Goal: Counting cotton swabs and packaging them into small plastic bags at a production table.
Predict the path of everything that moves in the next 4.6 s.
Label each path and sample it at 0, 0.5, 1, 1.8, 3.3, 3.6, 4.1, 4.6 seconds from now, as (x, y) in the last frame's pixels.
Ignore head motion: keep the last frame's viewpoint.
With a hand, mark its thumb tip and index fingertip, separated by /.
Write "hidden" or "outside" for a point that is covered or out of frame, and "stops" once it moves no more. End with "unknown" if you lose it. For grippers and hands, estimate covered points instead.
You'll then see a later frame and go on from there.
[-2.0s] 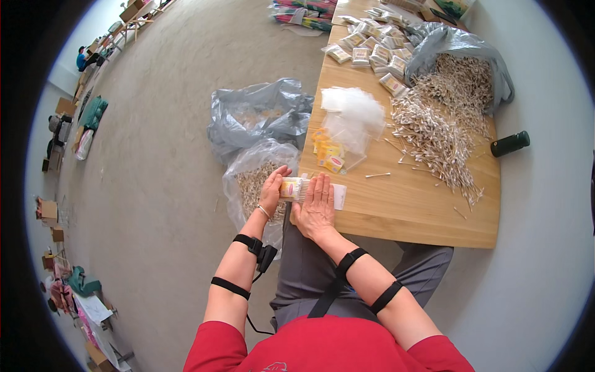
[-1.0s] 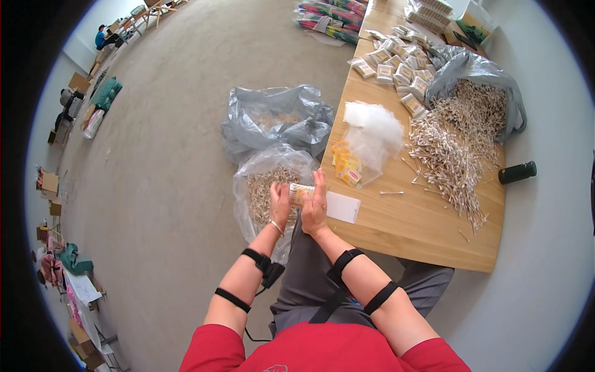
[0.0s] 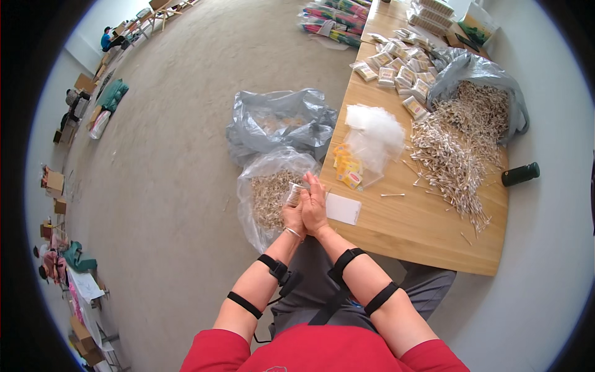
small clear packet of cotton swabs: (295, 194) (296, 194) (299, 196) (280, 185) (378, 260) stops
left hand: (306, 193)/(307, 190) (293, 197)/(294, 196) (296, 184)/(299, 186) (284, 179)/(285, 182) (384, 272)/(388, 271) (383, 267)/(387, 264) (381, 264)/(384, 263) (383, 262)/(380, 257)
right hand: (303, 190)/(307, 175) (304, 188)/(306, 176) (307, 188)/(310, 175) (290, 193)/(297, 170) (386, 256)/(376, 242) (386, 261)/(386, 252) (387, 259)/(388, 256) (389, 263)/(395, 261)

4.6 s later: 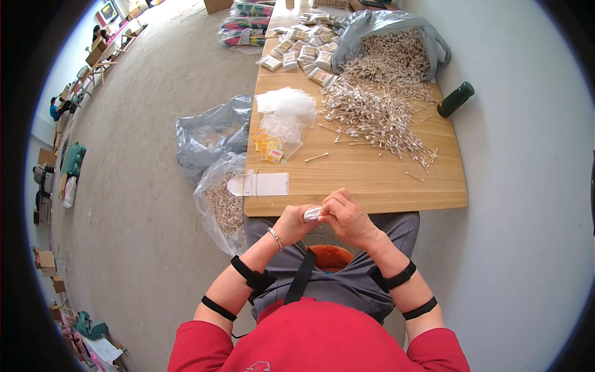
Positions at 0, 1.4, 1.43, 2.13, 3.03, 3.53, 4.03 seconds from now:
small clear packet of cotton swabs: (312, 215) (319, 202) (319, 202) (320, 200) (324, 200) stops
left hand: (323, 220)/(321, 217) (325, 208)/(329, 200) (325, 207)/(329, 199) (326, 207)/(328, 200) (329, 206)/(331, 198) (333, 205)/(335, 197) (325, 196)/(326, 191)
right hand: (324, 217)/(327, 213) (331, 201)/(327, 197) (331, 200)/(327, 197) (332, 204)/(334, 200) (337, 202)/(340, 199) (338, 200)/(340, 193) (331, 199)/(328, 198)

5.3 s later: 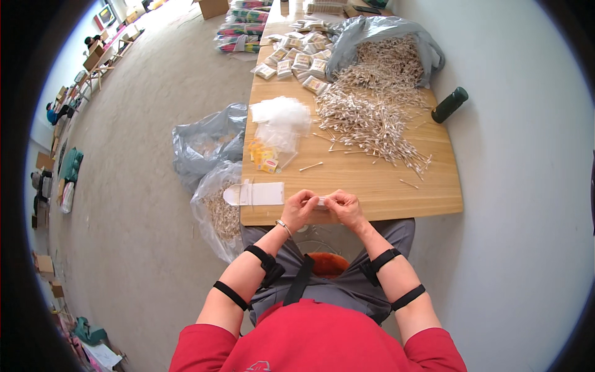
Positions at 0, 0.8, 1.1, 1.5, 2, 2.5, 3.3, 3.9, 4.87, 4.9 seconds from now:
small clear packet of cotton swabs: (321, 203) (321, 205) (318, 205) (322, 203) (319, 206) (319, 205) (320, 204) (318, 205) (299, 65) (299, 65)
left hand: (317, 200)/(317, 201) (313, 207)/(316, 204) (313, 206)/(312, 199) (313, 206)/(316, 204) (313, 204)/(312, 193) (314, 210)/(315, 202) (311, 207)/(310, 200) (313, 206)/(314, 205) (275, 201)/(277, 201) (276, 202)/(277, 201)
right hand: (325, 202)/(324, 202) (333, 211)/(328, 204) (331, 209)/(328, 202) (331, 207)/(327, 199) (330, 206)/(326, 199) (326, 208)/(321, 201) (326, 207)/(324, 197) (321, 206)/(322, 205) (291, 154)/(298, 147) (290, 156)/(297, 149)

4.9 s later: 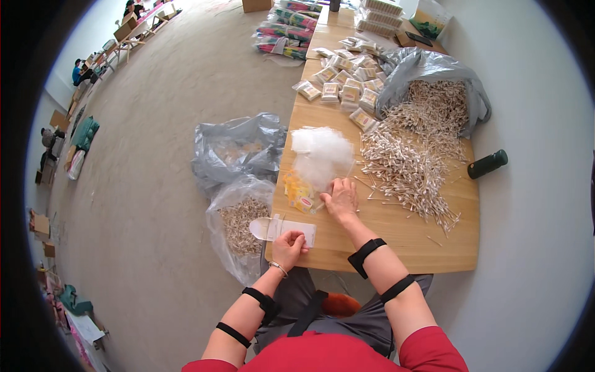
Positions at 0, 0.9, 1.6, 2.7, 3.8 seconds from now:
small empty clear plastic bag: (321, 179) (286, 229) (248, 231) (240, 228) (253, 225)
left hand: (302, 236)/(304, 235) (295, 236)/(291, 230) (256, 240)/(250, 237) (244, 231)/(241, 234) (265, 232)/(255, 229)
right hand: (325, 191)/(333, 185) (293, 221)/(301, 211) (264, 248)/(267, 242) (255, 220)/(258, 219) (269, 213)/(271, 212)

